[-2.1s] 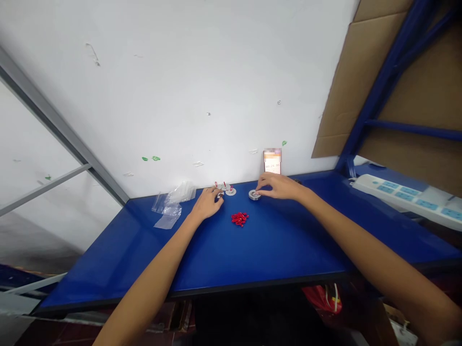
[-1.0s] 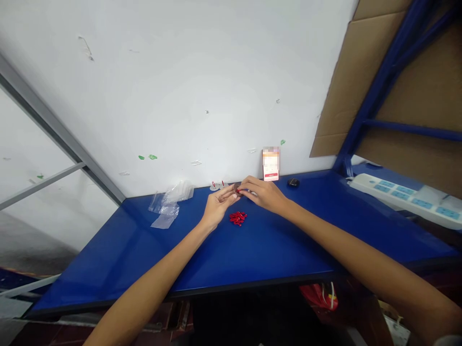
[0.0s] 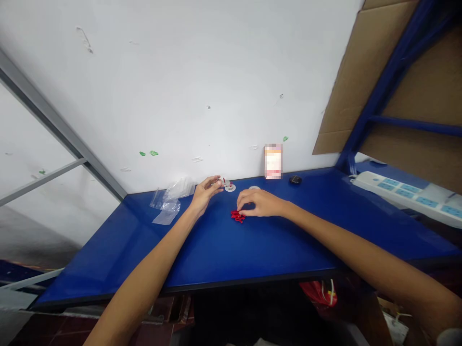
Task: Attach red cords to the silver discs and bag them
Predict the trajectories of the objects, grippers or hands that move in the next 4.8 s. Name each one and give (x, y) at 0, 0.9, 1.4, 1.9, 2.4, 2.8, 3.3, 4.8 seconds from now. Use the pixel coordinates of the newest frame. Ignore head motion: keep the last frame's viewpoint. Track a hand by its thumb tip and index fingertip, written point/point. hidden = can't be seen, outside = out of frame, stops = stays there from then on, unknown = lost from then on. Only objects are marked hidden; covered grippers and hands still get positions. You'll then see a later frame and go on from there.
silver disc: (221, 183) (255, 185) (253, 191) (253, 191) hidden hidden hidden hidden
silver disc: hidden hidden (214, 186) (229, 177) (239, 185) (237, 189) (226, 184) (253, 190)
short red cord: hidden hidden hidden (226, 177) (241, 186) (242, 192) (239, 211) hidden
left hand: (222, 183)/(222, 177) (225, 186)/(225, 182) (225, 190)/(221, 180) (225, 181)/(227, 173) (241, 190)/(241, 181) (245, 197)/(245, 186) (231, 184)/(229, 181) (237, 199)/(237, 187)
right hand: (241, 214)/(240, 214) (257, 183)/(252, 186) (256, 181)/(250, 185) (247, 183)/(241, 182) (244, 188)/(241, 188) (240, 196)/(241, 194) (242, 211)/(241, 213) (254, 189)/(254, 193)

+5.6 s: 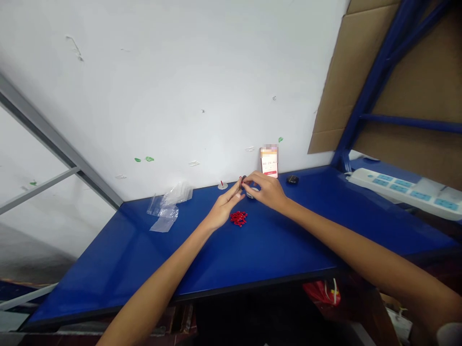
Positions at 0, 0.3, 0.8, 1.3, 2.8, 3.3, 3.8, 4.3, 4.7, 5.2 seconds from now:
silver disc: (241, 183) (239, 191) (223, 187) (236, 194) hidden hidden hidden hidden hidden hidden
silver disc: (222, 186) (222, 186) hidden hidden (238, 183) (238, 189) (241, 193) (224, 184) (233, 188) (245, 185)
short red cord: (243, 182) (242, 192) (239, 214) hidden hidden hidden hidden hidden hidden hidden
short red cord: (222, 183) (222, 183) (222, 183) (222, 183) (235, 184) (240, 190) (243, 196) (236, 206) hidden hidden
left hand: (243, 194)/(247, 182) (246, 196)/(246, 183) (225, 183)/(228, 180) (236, 189)/(237, 189) (232, 191)/(236, 180) (244, 200)/(241, 182) (245, 200)/(242, 185) (228, 188)/(225, 179) (236, 194)/(232, 183) (235, 194)/(233, 185)
right hand: (247, 185)/(244, 184) (241, 196)/(243, 194) (242, 217)/(240, 216) (238, 202)/(235, 197) (245, 191)/(238, 188) (243, 190)/(240, 189) (242, 199)/(244, 195) (243, 207)/(242, 205) (239, 206)/(237, 196) (250, 188)/(248, 189)

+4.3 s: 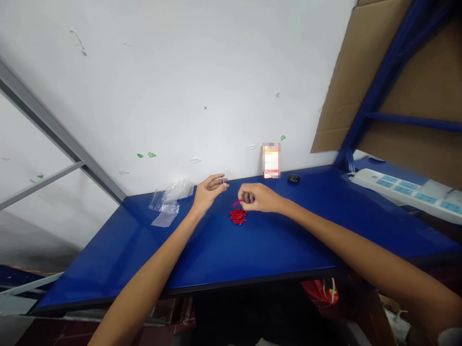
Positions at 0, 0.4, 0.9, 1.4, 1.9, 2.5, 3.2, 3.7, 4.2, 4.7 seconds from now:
silver disc: (224, 181) (233, 185) (245, 182) (251, 189) stops
left hand: (228, 185)/(225, 176) (236, 191)/(233, 180) (235, 191)/(233, 182) (229, 195)/(233, 195) (228, 196)/(232, 198) (230, 197)/(235, 198) (233, 197)/(237, 199) (234, 197)/(238, 200) (233, 197)/(237, 200) (205, 185)/(207, 185)
right hand: (243, 205)/(242, 202) (239, 203)/(237, 193) (250, 185)/(248, 187) (257, 197)/(254, 195) (279, 153)/(277, 150) (274, 145)/(281, 147) (276, 150)/(280, 146) (275, 150)/(281, 146) (276, 153)/(280, 146) (278, 147)/(280, 147)

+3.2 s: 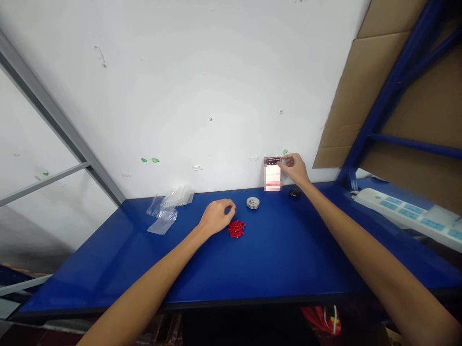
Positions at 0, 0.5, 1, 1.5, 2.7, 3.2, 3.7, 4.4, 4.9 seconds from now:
silver disc: (253, 201) (253, 201) (253, 201) (253, 201) (248, 201) (246, 201) (247, 201) (242, 199) (240, 198)
short red cord: hidden hidden hidden hidden hidden hidden hidden (229, 218) (229, 206)
left hand: (232, 208)/(237, 210) (233, 208)/(237, 211) (233, 208)/(237, 211) (205, 193)/(207, 194) (243, 234)/(245, 223) (241, 232)/(242, 218) (233, 219)/(236, 217) (230, 219)/(231, 221) (226, 206)/(220, 206)
right hand: (278, 163)/(283, 159) (277, 163)/(283, 160) (278, 166)/(283, 159) (281, 161)/(282, 160) (251, 208)/(249, 204) (251, 207)/(247, 204) (251, 199)/(248, 201) (243, 199)/(242, 203) (241, 198)/(240, 200)

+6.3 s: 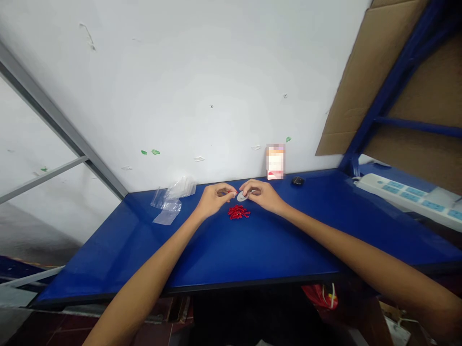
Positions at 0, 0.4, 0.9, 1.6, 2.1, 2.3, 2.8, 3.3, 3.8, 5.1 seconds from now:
silver disc: (242, 195) (241, 198) (235, 191) (235, 193) (235, 192) (237, 198) (216, 192) (211, 193) (211, 193) hidden
short red cord: (236, 194) (239, 199) hidden hidden (237, 193) (232, 192) (220, 192) (211, 191) (211, 191) hidden
short red cord: hidden hidden hidden hidden hidden hidden hidden hidden (234, 206) (234, 191)
left hand: (237, 193)/(237, 194) (243, 197)/(242, 199) (238, 191)/(238, 193) (238, 193)/(238, 194) (234, 188)/(238, 193) (242, 198)/(241, 185) (221, 189)/(222, 190) (239, 207)/(242, 204) (236, 204)/(234, 205) (235, 191)/(235, 190)
right hand: (245, 195)/(244, 197) (241, 196)/(243, 192) (238, 196)/(234, 185) (239, 197)/(234, 190) (242, 193)/(240, 194) (242, 196)/(240, 197) (249, 192)/(246, 189) (253, 189)/(248, 189) (252, 187)/(246, 184) (241, 192)/(239, 190)

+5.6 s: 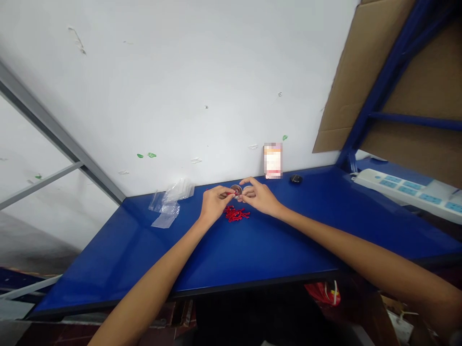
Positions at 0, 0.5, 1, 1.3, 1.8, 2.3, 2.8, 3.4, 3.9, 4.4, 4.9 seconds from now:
silver disc: (238, 191) (236, 194) (236, 194) (235, 194) (233, 192) (235, 192) (238, 195) (212, 190) (212, 189) (212, 189) hidden
short red cord: (234, 194) (233, 195) (234, 195) hidden hidden hidden hidden hidden (213, 185) (213, 185) hidden
short red cord: hidden hidden hidden hidden hidden hidden hidden hidden hidden (230, 205) (228, 192)
left hand: (234, 194)/(236, 193) (233, 194)/(235, 194) (235, 193)/(236, 194) (233, 193)/(234, 194) (235, 193)/(231, 191) (236, 194)/(231, 192) (237, 194)/(236, 188) (218, 188)/(216, 178) (227, 197)/(229, 198) (230, 206)/(232, 206) (228, 194)/(229, 195)
right hand: (240, 198)/(239, 187) (238, 200)/(233, 192) (238, 201)/(232, 192) (239, 201)/(233, 192) (236, 200)/(231, 191) (239, 195)/(236, 192) (244, 191)/(242, 194) (250, 194)/(249, 192) (251, 189)/(250, 190) (242, 194)/(238, 189) (242, 190)/(239, 188)

